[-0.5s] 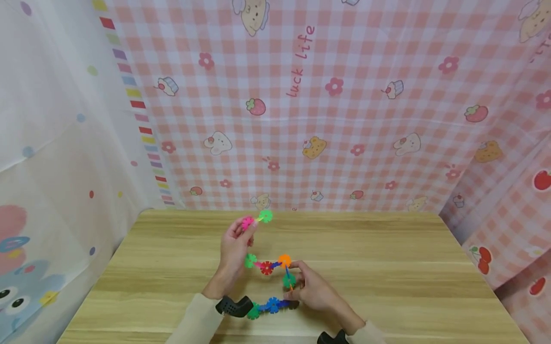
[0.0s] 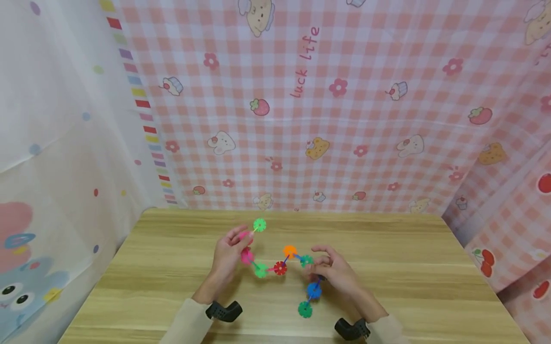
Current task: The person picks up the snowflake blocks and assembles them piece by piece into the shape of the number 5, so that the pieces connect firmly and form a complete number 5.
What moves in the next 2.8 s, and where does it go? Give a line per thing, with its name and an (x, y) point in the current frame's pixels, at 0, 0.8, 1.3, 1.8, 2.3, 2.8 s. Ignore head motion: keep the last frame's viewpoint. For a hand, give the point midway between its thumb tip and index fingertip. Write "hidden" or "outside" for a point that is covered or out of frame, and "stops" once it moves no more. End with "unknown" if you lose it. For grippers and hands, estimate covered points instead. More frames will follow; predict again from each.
colorful snowflake block number 5: (281, 268) (305, 274) (306, 274) (306, 276) (311, 282) hidden
left hand: (251, 227) (263, 262) (259, 253) (261, 255) (270, 291) unknown
right hand: (307, 253) (322, 237) (331, 249) (339, 267) (342, 240) unknown

